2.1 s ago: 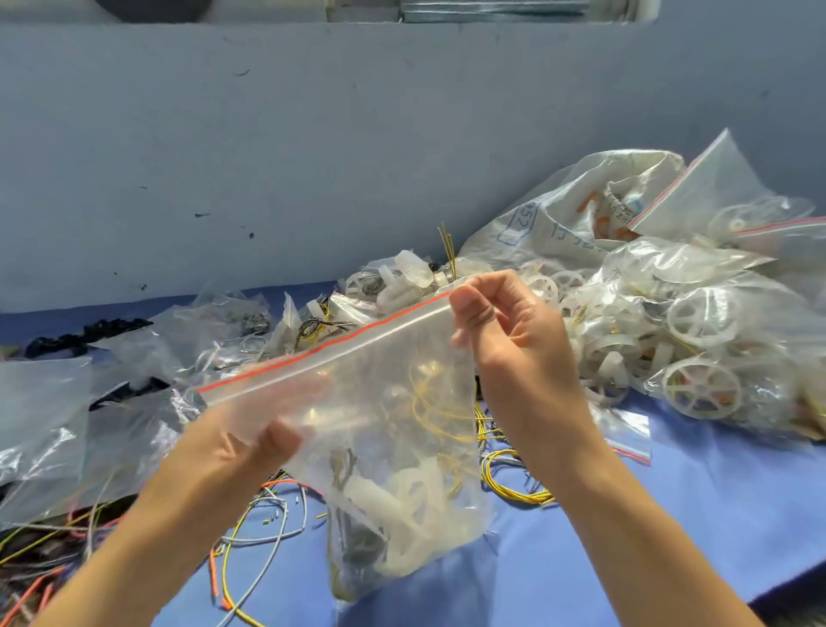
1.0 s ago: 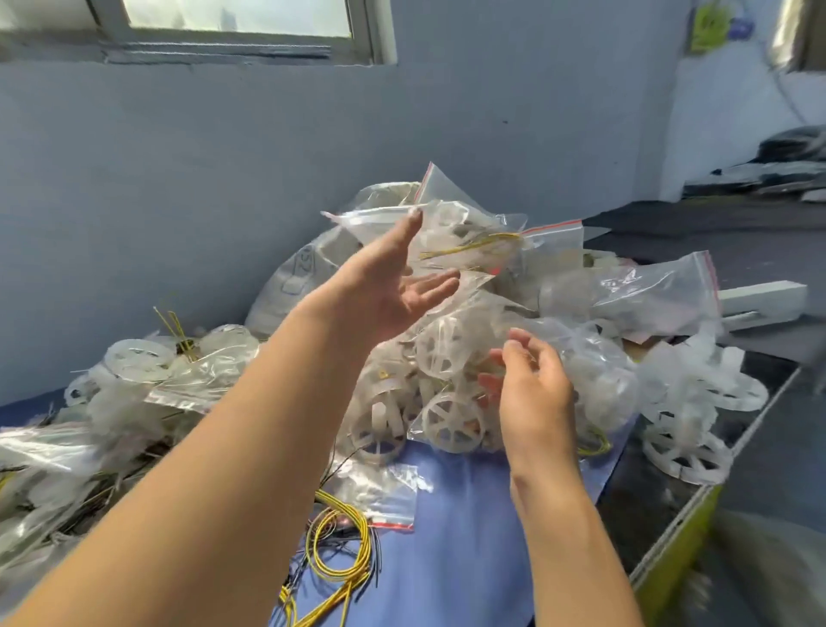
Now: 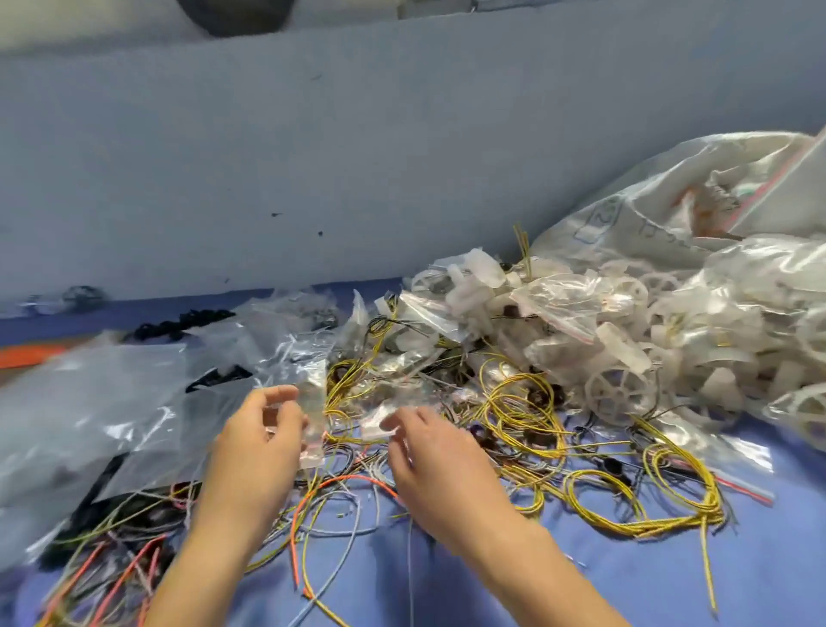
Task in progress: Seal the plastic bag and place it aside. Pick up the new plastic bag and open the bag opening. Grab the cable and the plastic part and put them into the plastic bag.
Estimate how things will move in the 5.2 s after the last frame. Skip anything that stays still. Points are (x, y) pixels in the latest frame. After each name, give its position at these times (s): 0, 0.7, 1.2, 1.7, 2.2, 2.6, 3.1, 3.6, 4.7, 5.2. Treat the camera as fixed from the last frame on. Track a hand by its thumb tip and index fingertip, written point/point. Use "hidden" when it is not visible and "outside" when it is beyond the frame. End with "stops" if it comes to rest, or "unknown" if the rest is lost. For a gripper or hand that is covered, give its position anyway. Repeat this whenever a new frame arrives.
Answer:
clear zip bag with red seal strip: (213, 433) (259, 423) (387, 403) (607, 555) (603, 548) (620, 546) (618, 535) (625, 531) (595, 494) (614, 506)
small black plastic ring: hidden hidden hidden hidden hidden hidden (409, 449) (409, 449) (479, 473) (554, 542)
left hand: (286, 403)/(300, 396) (203, 471)/(219, 462) (276, 421)/(293, 416) (533, 515)/(528, 498) (457, 460)/(464, 444) (469, 468)/(469, 457) (393, 437)/(403, 430) (429, 457)/(443, 426) (474, 461)/(481, 466) (465, 454)/(507, 437)
right hand: (387, 431)/(377, 415) (290, 463)/(287, 458) (458, 392)/(445, 367) (627, 450)/(607, 398) (567, 494)/(559, 459) (480, 523)/(478, 480) (496, 516)/(485, 486) (502, 483)/(490, 469) (499, 432)/(488, 430) (528, 411)/(515, 404)

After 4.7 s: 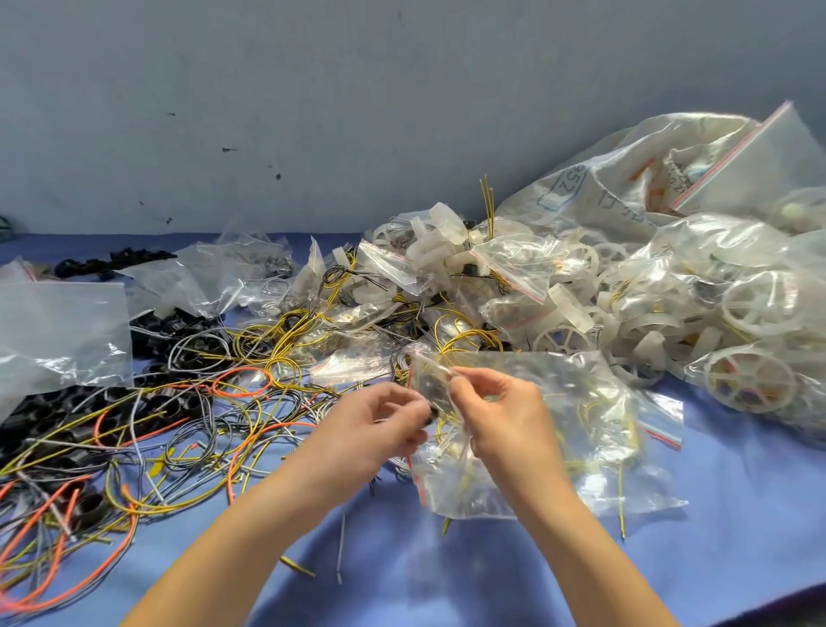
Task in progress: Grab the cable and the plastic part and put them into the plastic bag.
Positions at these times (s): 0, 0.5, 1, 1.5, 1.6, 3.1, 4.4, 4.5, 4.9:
clear zip bag with red seal strip: (536, 437) (551, 445) (562, 459) (567, 457) (567, 457) (565, 463) (576, 475) (575, 477) (556, 447)
small black plastic ring: (430, 414) (494, 475) (512, 500) (513, 499) hidden hidden (516, 513) (517, 515) (509, 496)
coiled white cable bundle: (401, 452) (401, 452) (401, 452) (363, 403) (351, 370) (404, 354) (427, 449) (442, 454) hidden
left hand: (425, 403)/(432, 408) (417, 396)/(459, 379) (416, 474)/(415, 445) (414, 430)/(402, 435) (382, 376)/(381, 385) (404, 393)/(429, 392) (409, 451)/(418, 471) (434, 460)/(448, 483) (451, 417)/(443, 416)
right hand: (452, 377)/(442, 375) (481, 356)/(470, 350) (468, 383)/(458, 375) (469, 381)/(460, 369) (458, 376)/(452, 366) (403, 374)/(402, 377) (456, 419)/(448, 425) (456, 418)/(445, 423) (456, 410)/(446, 416)

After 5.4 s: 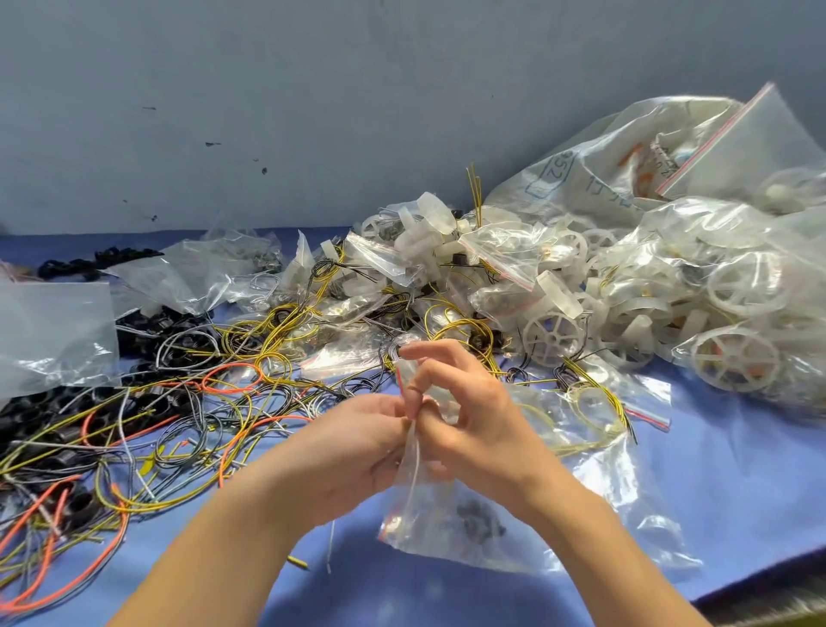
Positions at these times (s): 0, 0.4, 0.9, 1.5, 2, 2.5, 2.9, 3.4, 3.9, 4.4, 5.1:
clear zip bag with red seal strip: (529, 476) (528, 473) (514, 472) (507, 476) (507, 476) (507, 476) (507, 476) (507, 476) (507, 476) (530, 485) (514, 470)
small black plastic ring: (480, 521) (479, 520) (478, 519) (464, 535) stops
coiled black cable bundle: (353, 393) (353, 393) (353, 393) (353, 393) (354, 391) (373, 361) (367, 369) (362, 359) (383, 381) (349, 436) (424, 477)
left hand: (448, 439)/(467, 441) (348, 460)/(334, 445) (392, 427)/(417, 418) (323, 410)/(337, 396) (345, 389)/(350, 384) (349, 342)/(367, 334) (323, 354)/(331, 344) (371, 351)/(401, 354) (360, 392)/(378, 389) (319, 434)/(338, 432) (435, 477)/(454, 480)
right hand: (424, 406)/(410, 411) (411, 411)/(403, 423) (436, 385)/(406, 376) (433, 386)/(404, 384) (440, 378)/(411, 372) (385, 375)/(381, 390) (408, 375)/(397, 382) (369, 387)/(359, 377) (374, 398)/(372, 390) (397, 432)/(376, 439) (403, 418)/(381, 431)

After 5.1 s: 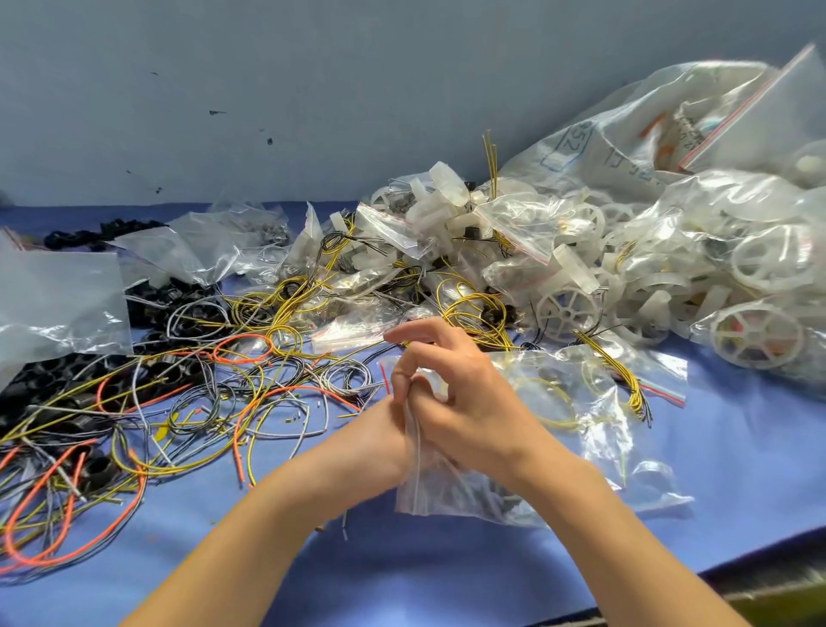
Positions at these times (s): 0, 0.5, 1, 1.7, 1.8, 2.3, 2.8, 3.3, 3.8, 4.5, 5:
clear zip bag with red seal strip: (532, 440) (510, 444) (501, 450) stops
coiled black cable bundle: (440, 445) (504, 479) (496, 480) stops
coiled yellow cable bundle: (474, 317) (474, 317) (474, 317) (474, 317) (480, 314) (446, 287) (397, 294) (374, 287) (366, 290) (373, 286) (299, 246)
left hand: (450, 446)/(469, 450) (465, 423)/(473, 439) (331, 361)/(356, 353) (410, 332)/(422, 324) (410, 329)/(425, 320) (396, 270)/(395, 235) (359, 277)/(368, 255) (331, 276)/(334, 290) (330, 279)/(339, 286) (333, 287)/(330, 312) (223, 257)/(250, 271)
right hand: (418, 387)/(397, 400) (491, 331)/(462, 322) (497, 336)/(469, 332) (457, 361)/(472, 353) (457, 353)/(473, 350) (455, 274)/(440, 277) (421, 271)/(394, 285) (431, 308)/(403, 296) (423, 312)/(390, 312) (436, 286)/(429, 285) (454, 307)/(452, 271)

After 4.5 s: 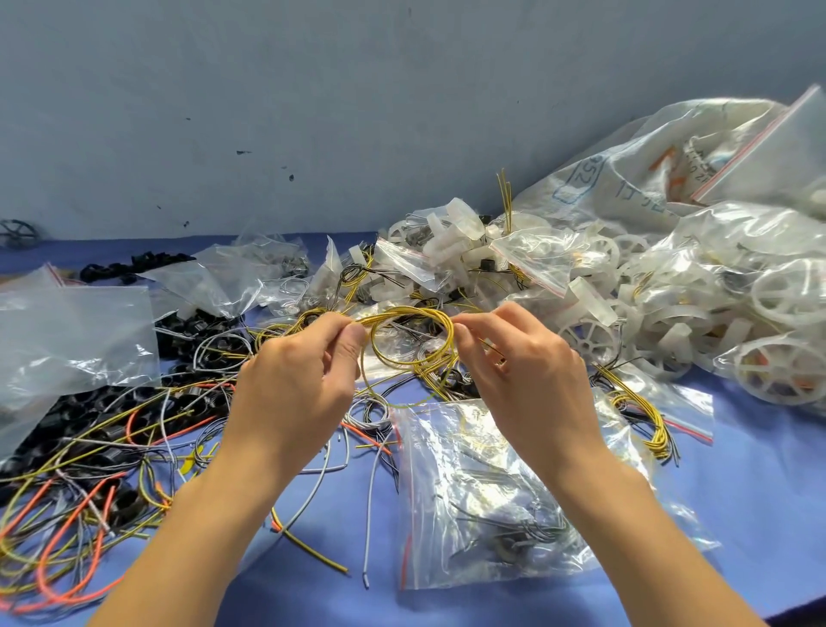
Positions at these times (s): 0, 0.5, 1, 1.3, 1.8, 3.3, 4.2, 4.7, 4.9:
clear zip bag with red seal strip: (529, 491) (529, 491) (529, 491) (529, 491) (529, 491) (529, 491) (526, 478) (511, 480) (515, 483)
coiled black cable bundle: (520, 524) (520, 524) (520, 524) (520, 524) (520, 524) (520, 524) (519, 503) (531, 508) (537, 513)
coiled yellow cable bundle: (409, 339) (336, 293) (338, 297) (388, 291) (373, 318) (368, 447) (449, 481) (529, 442) (536, 449)
left hand: (359, 326)/(355, 349) (255, 297)/(279, 310) (270, 294)/(297, 309) (319, 282)/(336, 292) (295, 275)/(313, 285) (325, 458)/(323, 487) (439, 450)/(437, 469) (508, 471)/(515, 460) (507, 469)/(511, 467)
right hand: (458, 325)/(450, 323) (478, 348)/(473, 309) (581, 265)/(558, 262) (461, 298)/(437, 283) (399, 339)/(385, 365) (447, 387)/(388, 382) (422, 398)/(409, 410) (462, 324)/(465, 331) (479, 319)/(488, 331)

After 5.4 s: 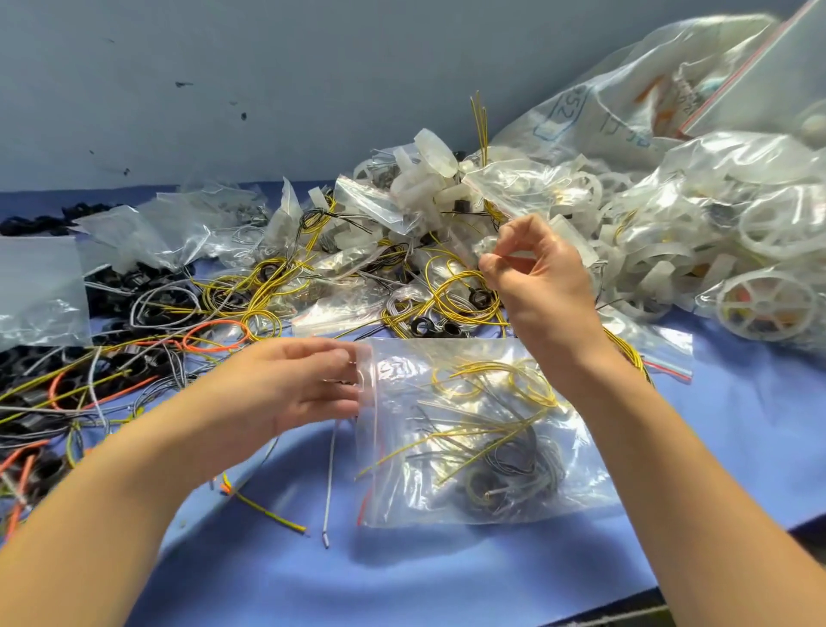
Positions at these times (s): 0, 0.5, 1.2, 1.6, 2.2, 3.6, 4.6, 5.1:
clear zip bag with red seal strip: (488, 433) (488, 433) (488, 433) (488, 433) (488, 433) (506, 412) (516, 397) (505, 413)
coiled yellow cable bundle: (490, 407) (490, 407) (490, 407) (490, 407) (490, 407) (488, 420) (564, 366) (557, 431)
white plastic wheel part: (566, 285) (566, 285) (566, 285) (581, 272) (502, 244) (369, 381) (481, 383) (542, 384)
left hand: (353, 361)/(371, 357) (211, 315)/(236, 314) (554, 264)/(550, 254) (586, 260)/(562, 257) (451, 230)/(459, 191) (329, 353)/(344, 373) unknown
right hand: (485, 264)/(496, 254) (439, 298)/(423, 290) (610, 272)/(590, 247) (649, 258)/(640, 236) (482, 223)/(486, 186) (444, 306)/(431, 313) (384, 306)/(363, 326) (537, 250)/(510, 209)

